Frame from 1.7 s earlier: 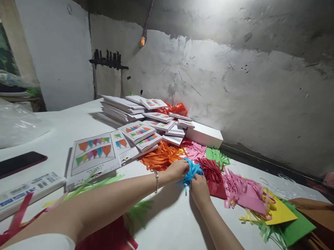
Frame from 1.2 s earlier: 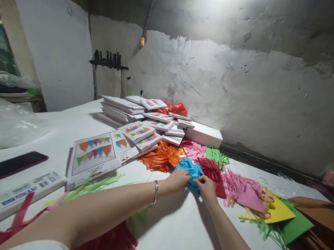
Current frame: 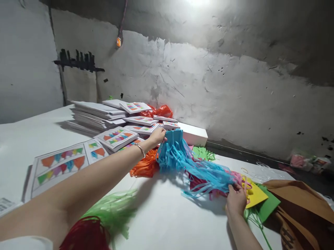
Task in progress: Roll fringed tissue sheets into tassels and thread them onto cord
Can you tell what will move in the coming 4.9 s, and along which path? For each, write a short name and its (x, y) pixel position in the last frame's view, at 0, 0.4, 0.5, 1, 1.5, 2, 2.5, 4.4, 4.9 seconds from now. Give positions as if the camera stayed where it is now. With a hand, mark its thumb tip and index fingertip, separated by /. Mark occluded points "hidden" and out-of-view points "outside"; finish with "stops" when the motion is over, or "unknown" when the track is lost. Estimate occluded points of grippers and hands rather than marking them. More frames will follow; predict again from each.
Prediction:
stack of blue fringed tissue sheets: (173, 149) (178, 153) (180, 159) stops
blue fringed tissue sheet: (211, 176) (228, 189) (225, 196) outside hidden hidden hidden hidden outside
left hand: (172, 134)/(170, 133) (200, 163)/(199, 151) (218, 192)/(219, 165) (209, 234)/(225, 231) unknown
right hand: (231, 180)/(232, 180) (249, 186)/(253, 180) (241, 194)/(242, 185) outside/(242, 237) unknown

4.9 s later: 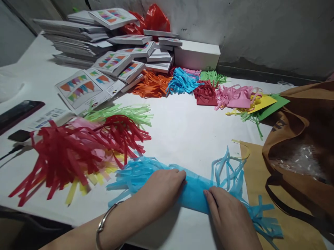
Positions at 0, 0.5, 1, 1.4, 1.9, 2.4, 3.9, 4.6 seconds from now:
blue fringed tissue sheet: (193, 191) (191, 197) (191, 199) (194, 193) (193, 190) (190, 199) (189, 200) (183, 203)
left hand: (180, 182)/(179, 190) (178, 227)/(183, 229) (172, 215)/(180, 219) (181, 181)/(177, 186) (186, 188)/(184, 181) (180, 200)/(178, 206) (177, 191)/(174, 197) (180, 197)/(180, 204)
right hand: (209, 190)/(211, 206) (205, 232)/(200, 222) (206, 226)/(199, 225) (208, 188)/(210, 201) (203, 209)/(193, 200) (206, 210)/(200, 209) (205, 195)/(206, 205) (195, 209)/(185, 205)

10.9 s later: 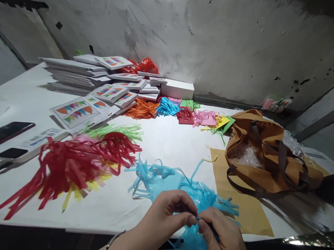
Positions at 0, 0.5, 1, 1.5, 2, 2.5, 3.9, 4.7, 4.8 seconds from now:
blue fringed tissue sheet: (197, 219) (186, 225) (83, 131) (106, 135) stops
blue fringed tissue sheet: (175, 185) (175, 185) (175, 185) (177, 181) (172, 184) (176, 192) (164, 184) (165, 183) (163, 185)
left hand: (196, 222)/(196, 219) (174, 227)/(181, 227) (28, 130)/(33, 125) (175, 193)/(182, 178) (163, 210)/(170, 185) (163, 220)/(172, 189) (157, 184)/(155, 195) (162, 196)/(163, 195) (160, 198)/(162, 200)
right hand: (201, 224)/(197, 223) (186, 227)/(188, 235) (165, 225)/(160, 208) (166, 221)/(167, 203) (165, 222)/(163, 208) (206, 185)/(210, 176) (175, 181)/(180, 191) (173, 200)/(168, 197) (172, 200)/(167, 197)

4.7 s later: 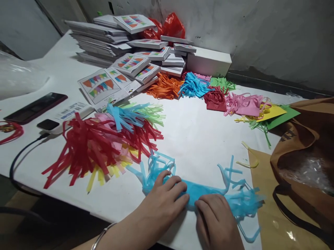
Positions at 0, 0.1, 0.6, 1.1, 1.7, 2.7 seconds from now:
blue fringed tissue sheet: (194, 193) (191, 196) (191, 196) (187, 194) (189, 205) (185, 205)
left hand: (186, 199)/(187, 199) (184, 201)/(186, 205) (178, 184)/(176, 193) (179, 186)/(178, 188) (179, 200)/(177, 207) (183, 201)/(181, 206)
right hand: (200, 210)/(194, 204) (200, 211)/(192, 203) (206, 196)/(204, 206) (198, 205)/(190, 202) (205, 213)/(201, 212) (196, 209)/(189, 212)

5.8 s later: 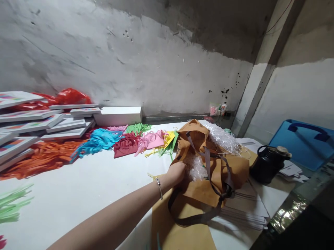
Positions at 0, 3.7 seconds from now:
left hand: (191, 171)/(190, 167) (39, 173)/(41, 170)

